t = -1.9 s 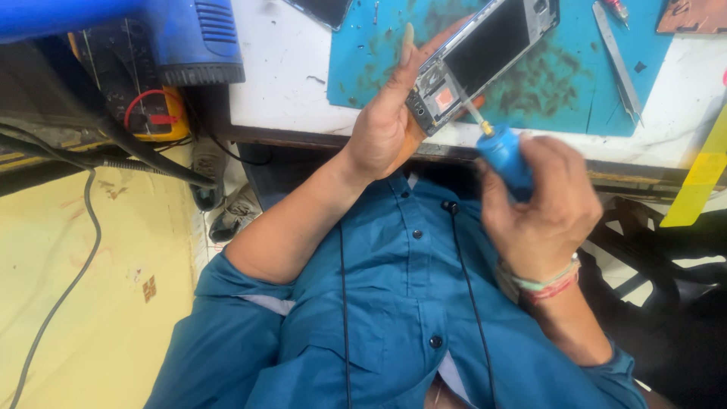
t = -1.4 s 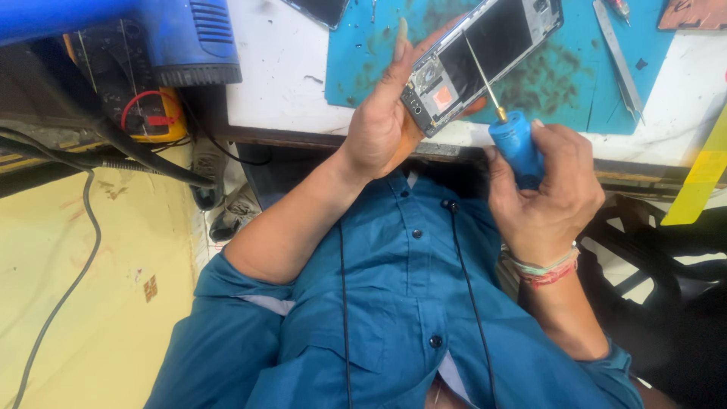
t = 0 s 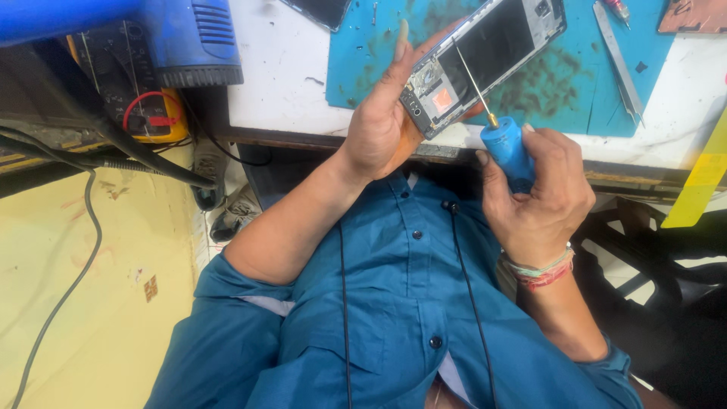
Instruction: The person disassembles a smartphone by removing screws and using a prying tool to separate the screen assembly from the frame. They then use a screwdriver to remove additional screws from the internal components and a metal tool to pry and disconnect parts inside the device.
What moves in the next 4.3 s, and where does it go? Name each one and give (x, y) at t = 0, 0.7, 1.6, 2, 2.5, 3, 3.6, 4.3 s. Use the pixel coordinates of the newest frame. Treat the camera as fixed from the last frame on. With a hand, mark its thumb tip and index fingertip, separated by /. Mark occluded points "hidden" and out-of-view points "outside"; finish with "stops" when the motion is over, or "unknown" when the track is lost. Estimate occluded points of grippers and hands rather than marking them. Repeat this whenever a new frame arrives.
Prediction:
blue electric screwdriver tool: (509, 153) (499, 161) (490, 164) (486, 166) (616, 83) (625, 107) stops
left hand: (397, 50)/(460, 34) (398, 51)/(459, 33) (394, 47)/(458, 29) (394, 46)/(458, 28) (399, 47)/(462, 32) (422, 63)/(465, 42) stops
right hand: (485, 150)/(524, 137) (476, 157)/(512, 145) (466, 164)/(502, 146) (466, 167)/(500, 148) (593, 79)/(638, 60) (451, 74)/(478, 69) (458, 64)/(485, 61) (466, 61)/(492, 52)

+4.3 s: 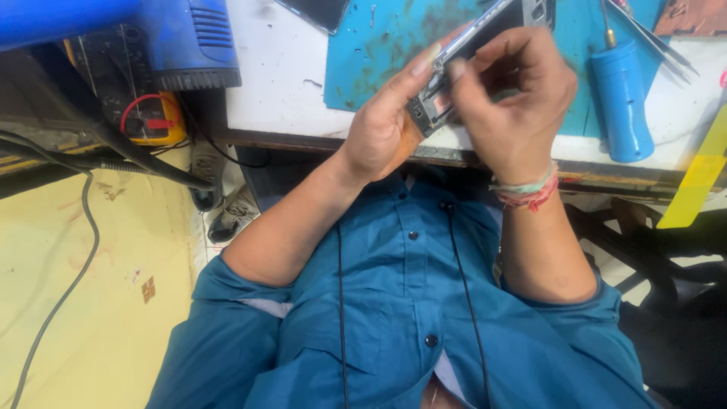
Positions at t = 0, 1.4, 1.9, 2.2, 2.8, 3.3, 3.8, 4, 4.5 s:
smartphone frame: (475, 57) (478, 59) (476, 57) (472, 59) (487, 61) (437, 66) (423, 57) (427, 61) (433, 68)
blue electric screwdriver tool: (621, 102) (621, 102) (621, 102) (621, 102) (621, 102) (621, 102) (623, 129) (566, 175) (553, 172)
left hand: (418, 65)/(463, 43) (400, 48)/(453, 32) (392, 51)/(443, 29) (390, 50)/(441, 28) (407, 76)/(454, 40) (450, 73)/(493, 47) (432, 53)/(472, 35) (437, 62)/(474, 45) (440, 73)/(473, 53)
right hand: (460, 61)/(486, 52) (436, 155)/(438, 139) (416, 176)/(414, 160) (441, 167)/(449, 165) (470, 113)/(460, 107) (519, 110)/(519, 104) (588, 136)/(635, 103) (545, 190)/(574, 144) (544, 180)/(556, 156)

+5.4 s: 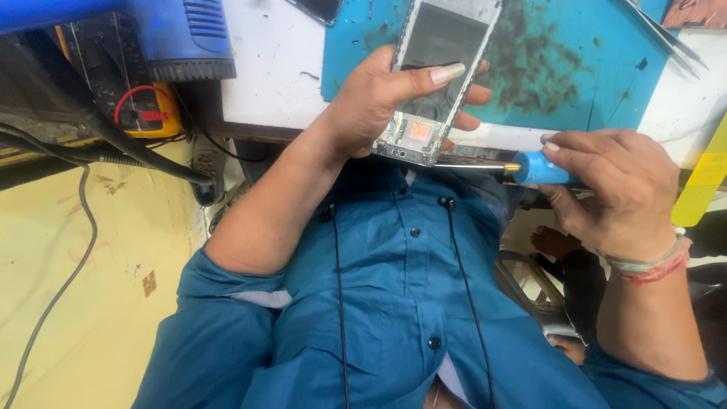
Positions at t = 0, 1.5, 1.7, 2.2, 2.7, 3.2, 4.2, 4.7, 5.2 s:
smartphone frame: (437, 68) (403, 72) (406, 70) (395, 68) (403, 89) (403, 89) (412, 90) (460, 199) (447, 122)
blue electric screwdriver tool: (548, 169) (523, 164) (510, 157) (550, 155) (516, 156) (543, 151) (525, 149) (575, 111) outside
left hand: (443, 75)/(473, 55) (426, 76)/(449, 39) (426, 86)/(449, 46) (416, 79)/(437, 39) (428, 104)/(446, 58) (424, 108)/(442, 64) (438, 118)/(455, 59) (394, 101)/(483, 183) (409, 70)/(488, 81)
right hand: (549, 176)/(553, 149) (474, 157)/(499, 141) (461, 145)/(487, 132) (501, 135)/(527, 128) (467, 146)/(496, 133) (496, 135)/(515, 128) (483, 146)/(498, 128) (521, 155)/(534, 124) outside

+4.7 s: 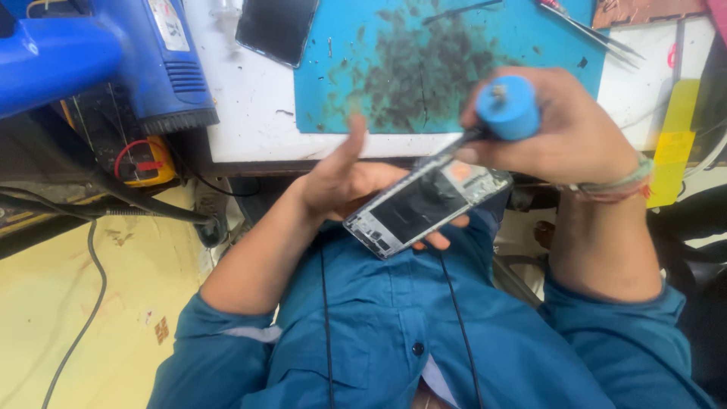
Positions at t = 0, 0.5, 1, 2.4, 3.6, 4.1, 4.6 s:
smartphone frame: (425, 202) (407, 134) (412, 130) (410, 144) stops
blue electric screwdriver tool: (508, 109) outside outside stops
metal tweezers: (598, 38) (598, 38) (578, 34) (466, 62) (455, 67) (453, 70) (460, 70)
left hand: (349, 122)/(448, 185) (365, 93)/(437, 94) (369, 86)/(448, 101) (374, 98)/(443, 114) (372, 99)/(439, 115) stops
right hand: (472, 155)/(478, 125) outside (591, 77)/(600, 59) (425, 70)/(427, 52) (415, 72)/(417, 61) (408, 75)/(410, 64) (420, 71)/(421, 63)

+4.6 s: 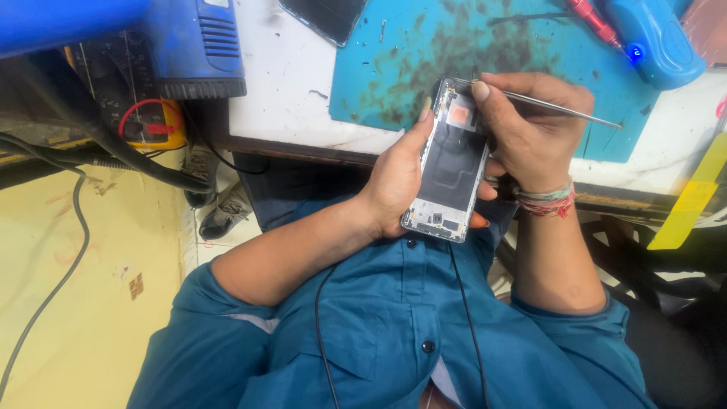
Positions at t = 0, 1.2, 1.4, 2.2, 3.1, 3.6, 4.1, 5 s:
smartphone frame: (449, 160) (449, 159) (449, 159) (447, 159) (449, 159) (452, 156) (451, 155) (454, 144)
metal tweezers: (543, 105) (542, 86) (542, 78) (535, 95) (525, 138) (506, 167) (490, 207) (480, 262)
right hand: (483, 88)/(486, 79) (472, 81)/(478, 73) (469, 80)/(474, 76) (470, 87)/(475, 85) (459, 129)/(464, 123) (453, 159)/(454, 149) (448, 186)/(445, 177) (430, 229)/(430, 220)

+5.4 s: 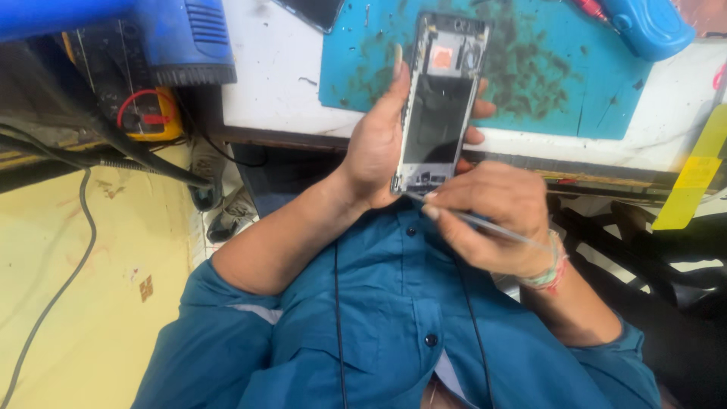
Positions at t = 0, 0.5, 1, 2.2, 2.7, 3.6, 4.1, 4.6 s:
smartphone frame: (441, 108) (390, 62) (386, 63) (381, 61) (383, 60) (382, 61) (386, 61) (388, 61)
metal tweezers: (479, 223) (502, 186) (507, 154) (513, 136) (507, 143) (507, 150) (485, 185) (496, 168)
left hand: (397, 67)/(476, 81) (327, 78)/(424, 17) (330, 85)/(416, 20) (329, 79)/(410, 23) (332, 77)/(413, 21) (331, 82)/(412, 19) (333, 81)/(414, 13) (335, 81)/(414, 13)
right hand: (436, 210)/(435, 201) (460, 160)/(462, 149) (453, 129)/(455, 122) (459, 110)/(465, 120) (453, 115)/(460, 126) (450, 116)/(461, 127) (428, 147)/(439, 152) (439, 136)/(448, 139)

